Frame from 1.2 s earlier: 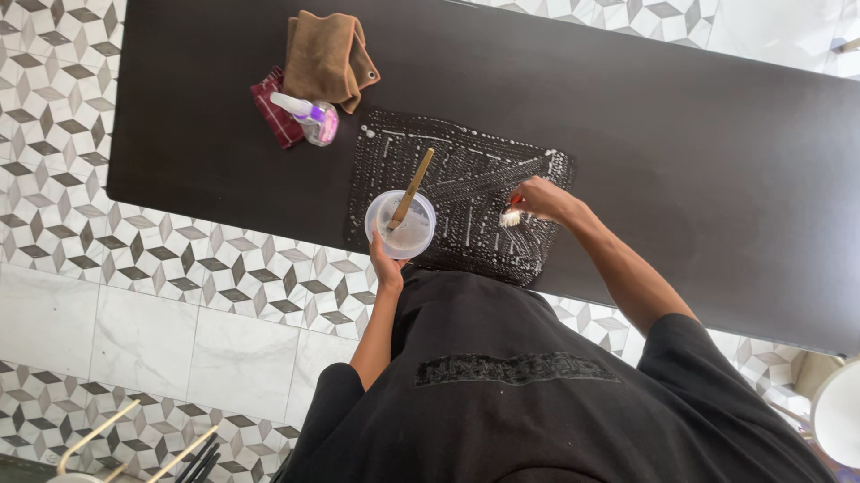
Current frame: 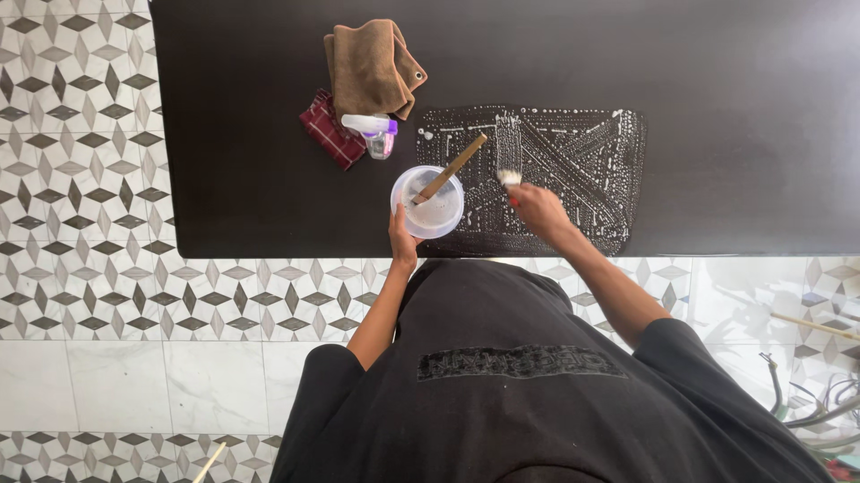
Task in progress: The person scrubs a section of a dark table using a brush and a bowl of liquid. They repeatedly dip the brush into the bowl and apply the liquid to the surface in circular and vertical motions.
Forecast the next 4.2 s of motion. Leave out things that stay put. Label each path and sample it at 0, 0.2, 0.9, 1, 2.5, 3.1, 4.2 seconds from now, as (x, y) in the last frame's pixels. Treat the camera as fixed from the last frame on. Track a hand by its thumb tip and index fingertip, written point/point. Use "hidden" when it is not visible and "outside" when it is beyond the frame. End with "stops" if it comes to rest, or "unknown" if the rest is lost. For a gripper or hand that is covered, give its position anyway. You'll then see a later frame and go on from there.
translucent plastic bowl: (427, 201) (421, 202) (430, 201) (429, 198) (418, 204) (430, 198) (421, 220)
red-handled paintbrush: (512, 186) (500, 223) (513, 200) (517, 195) (499, 120) (621, 118) (473, 119)
long wooden-handled brush: (449, 170) (439, 167) (452, 169) (452, 167) (434, 171) (450, 165) (440, 190)
left hand: (398, 205)/(405, 195) (391, 208)/(399, 195) (399, 203)/(408, 193) (399, 202)/(406, 190) (389, 213)/(393, 200) (402, 204)/(406, 191) (392, 224)/(399, 212)
right hand: (513, 197)/(511, 195) (498, 235)/(502, 234) (517, 192)/(516, 189) (520, 186)/(518, 185) (510, 117)/(508, 118) (625, 112)/(627, 117) (470, 121)/(474, 121)

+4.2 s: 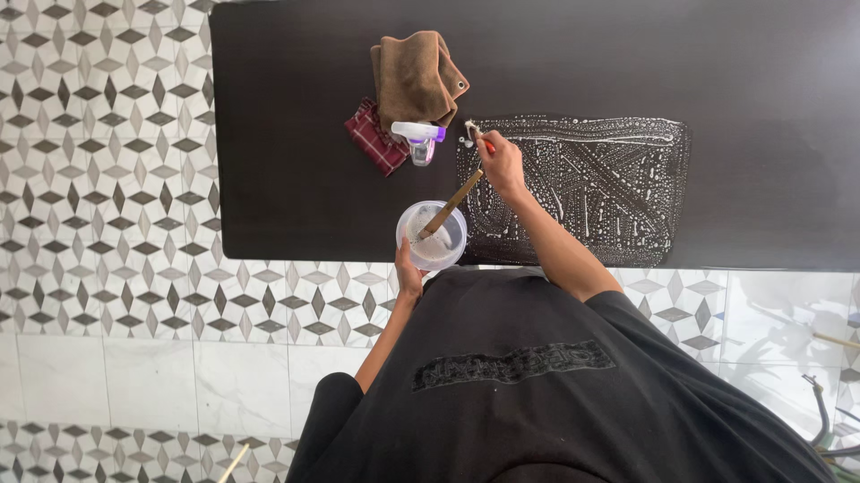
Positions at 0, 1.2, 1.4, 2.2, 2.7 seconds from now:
translucent plastic bowl: (431, 235) (494, 196) (517, 188) (574, 184) (621, 182)
red-handled paintbrush: (481, 138) (573, 188) (549, 199) (589, 179) (637, 180)
long wooden-handled brush: (450, 205) (511, 157) (536, 148) (602, 150) (658, 153)
left hand: (402, 238)/(411, 226) (469, 204)/(460, 198) (493, 198)/(483, 188) (548, 201)/(534, 181) (595, 191)/(594, 173)
right hand: (478, 140)/(482, 140) (602, 184)/(589, 185) (549, 199)/(562, 186) (590, 207)/(605, 185) (632, 203)/(646, 195)

